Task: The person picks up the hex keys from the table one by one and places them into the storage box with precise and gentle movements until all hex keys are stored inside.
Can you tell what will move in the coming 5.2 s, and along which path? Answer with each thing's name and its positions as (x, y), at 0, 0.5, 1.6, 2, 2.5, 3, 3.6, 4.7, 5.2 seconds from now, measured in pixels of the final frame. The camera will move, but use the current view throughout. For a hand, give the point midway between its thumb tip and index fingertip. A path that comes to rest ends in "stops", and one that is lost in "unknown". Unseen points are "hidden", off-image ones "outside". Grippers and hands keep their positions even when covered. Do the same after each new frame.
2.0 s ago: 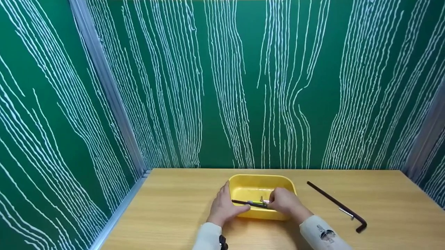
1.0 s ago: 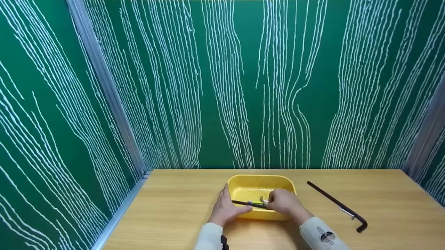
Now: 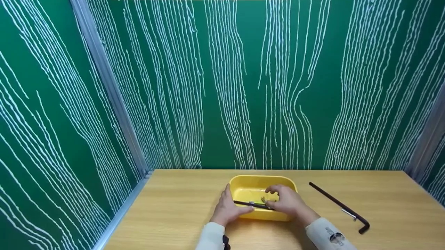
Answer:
right hand: (274, 196) (277, 192) (305, 183) (313, 184) (322, 187) (334, 194) (347, 204) (356, 214) (358, 215)

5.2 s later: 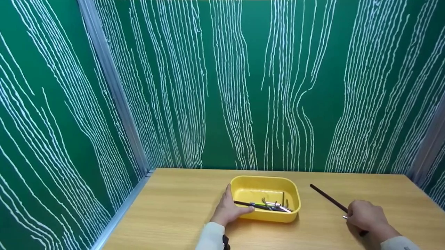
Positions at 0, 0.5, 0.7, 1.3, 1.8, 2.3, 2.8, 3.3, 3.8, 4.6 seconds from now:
small silver hex key: (346, 218) (344, 213) (342, 211) (333, 200) (321, 193) (305, 188) (292, 188) (282, 191) (275, 196) (272, 202)
right hand: (358, 218) (356, 215) (354, 214) (343, 202) (332, 193) (315, 189) (302, 190) (291, 192) (285, 196) (282, 201)

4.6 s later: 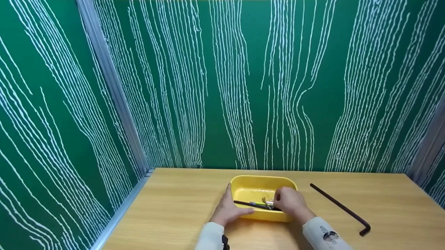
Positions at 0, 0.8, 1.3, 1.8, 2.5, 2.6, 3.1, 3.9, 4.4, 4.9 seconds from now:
right hand: (283, 201) (284, 202) (283, 201) (284, 201) (280, 199) (280, 198) (287, 191) (307, 186) (320, 188) (333, 194)

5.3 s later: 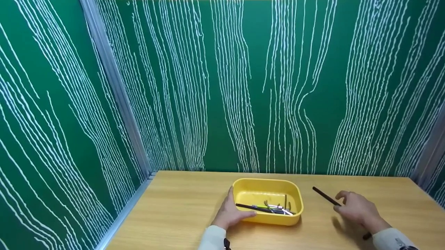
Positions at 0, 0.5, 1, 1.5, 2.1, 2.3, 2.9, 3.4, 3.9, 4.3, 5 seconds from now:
large black hex key: (340, 206) (340, 206) (343, 209) (343, 209) (343, 209) (342, 208) (338, 202) (334, 197) (327, 193) (321, 191) (313, 189)
right hand: (343, 202) (352, 210) (357, 211) (357, 212) (356, 212) (355, 210) (348, 204) (344, 199) (337, 193) (331, 191) (322, 189)

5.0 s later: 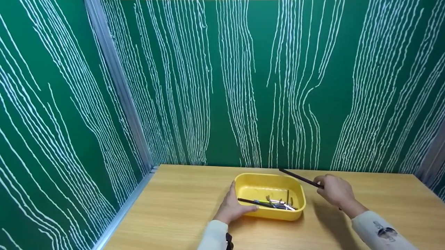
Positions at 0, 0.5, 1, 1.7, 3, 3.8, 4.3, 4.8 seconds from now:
large black hex key: (317, 185) (314, 186) (308, 185) (294, 185) (279, 190) (272, 193) (270, 195) (269, 196)
right hand: (325, 185) (322, 185) (315, 185) (303, 185) (288, 191) (283, 192) (280, 194) (280, 196)

